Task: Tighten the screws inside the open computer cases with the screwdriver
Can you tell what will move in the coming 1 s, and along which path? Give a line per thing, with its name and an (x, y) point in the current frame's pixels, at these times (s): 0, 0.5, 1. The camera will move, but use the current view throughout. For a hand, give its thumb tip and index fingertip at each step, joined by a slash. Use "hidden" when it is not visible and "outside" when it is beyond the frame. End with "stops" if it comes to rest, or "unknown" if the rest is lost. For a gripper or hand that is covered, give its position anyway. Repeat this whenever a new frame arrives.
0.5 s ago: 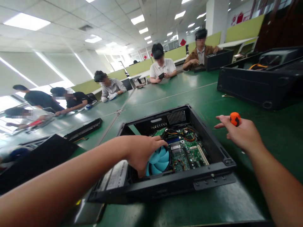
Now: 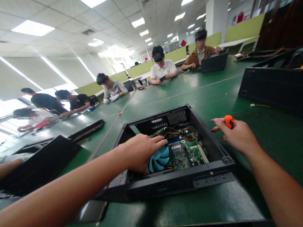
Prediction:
left hand: (151, 170)/(169, 142) (141, 175)/(169, 145) (144, 170)/(167, 139)

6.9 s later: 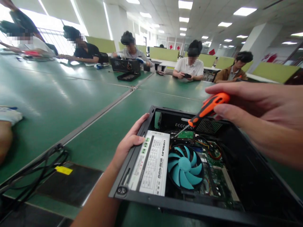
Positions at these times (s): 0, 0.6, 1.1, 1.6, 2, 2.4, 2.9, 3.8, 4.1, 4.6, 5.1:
orange and black screwdriver: (201, 113) (175, 136) (185, 122) (210, 153) (226, 173) (205, 157) (184, 142) (205, 159) (196, 156) (202, 151) (210, 154)
slim black computer case: (199, 169) (195, 168) (203, 172) outside (195, 168) (151, 129) (125, 115) (46, 112) stops
left hand: (145, 138)/(147, 116) (144, 138)/(148, 116) (146, 137)/(148, 115) (244, 196)/(228, 182) (187, 149)/(171, 151) (155, 120)/(152, 117) (156, 113)/(152, 104) (207, 165)/(210, 155) (195, 148)/(190, 141) (196, 155)/(197, 152) (202, 167)/(202, 169)
right hand: (214, 108)/(202, 95) (177, 134)/(170, 128) (191, 117)/(190, 115) unknown

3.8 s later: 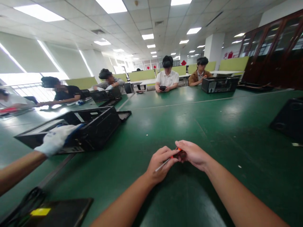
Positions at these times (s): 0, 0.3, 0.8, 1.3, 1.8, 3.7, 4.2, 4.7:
orange and black screwdriver: (175, 155) (169, 155) (172, 149) (177, 149) (173, 156) hidden hidden outside
large black computer case with colorful cables: hidden hidden hidden hidden hidden (248, 146) (246, 158) (201, 152)
left hand: (176, 159)/(178, 150) (166, 149)/(164, 144) (168, 154)/(172, 151) (175, 163)/(178, 165) (167, 154)/(170, 148) (206, 128)/(204, 124) (189, 156)/(187, 143) (151, 133)/(156, 136)
right hand: (176, 142)/(177, 149) (168, 158)/(169, 163) (173, 149)/(171, 147) (174, 153)/(172, 145) (170, 165)/(165, 155) unknown

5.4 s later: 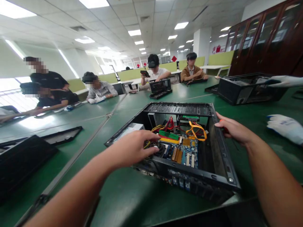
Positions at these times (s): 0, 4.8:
orange and black screwdriver: (233, 139) (166, 124)
large black computer case with colorful cables: (175, 146) (161, 146)
left hand: (158, 152)/(163, 141) (125, 174)/(121, 173)
right hand: (215, 125)/(215, 114) (164, 123)/(162, 120)

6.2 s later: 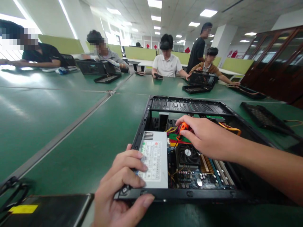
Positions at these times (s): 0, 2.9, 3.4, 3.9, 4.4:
orange and black screwdriver: (181, 131) (145, 136) (230, 164) (225, 152) (217, 148)
large black computer case with colorful cables: (192, 154) (93, 104) (96, 111) (30, 112) (21, 140)
left hand: (145, 190)/(141, 192) (114, 90)/(112, 93) (129, 121)/(136, 117) (112, 115)/(110, 106) (193, 164)/(193, 146)
right hand: (184, 131)/(178, 128) (134, 106)/(133, 110) (214, 143)/(200, 137) (220, 143)/(216, 136) (212, 142)/(203, 146)

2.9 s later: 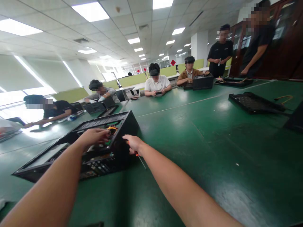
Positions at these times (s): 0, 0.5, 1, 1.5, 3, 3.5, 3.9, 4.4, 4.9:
orange and black screwdriver: (139, 157) (210, 164) (208, 152) (198, 152) (173, 163) (173, 162) (175, 164) (178, 170) (178, 164)
large black computer case with colorful cables: (88, 148) (89, 153) (51, 167) (47, 186) stops
left hand: (107, 127)/(107, 129) (123, 148)/(129, 143) (108, 148)/(106, 141) (182, 172)/(180, 155) (176, 168)/(172, 160) (175, 165)/(171, 160) (177, 168)/(174, 162) (183, 175)/(181, 166) (180, 169)/(178, 164)
right hand: (123, 136)/(125, 138) (192, 148)/(183, 145) (202, 146)/(197, 140) (191, 147)/(188, 152) (188, 156)/(194, 162) (189, 157)/(192, 160) (188, 157)/(195, 162) (188, 161)/(192, 163) (193, 158)/(192, 154)

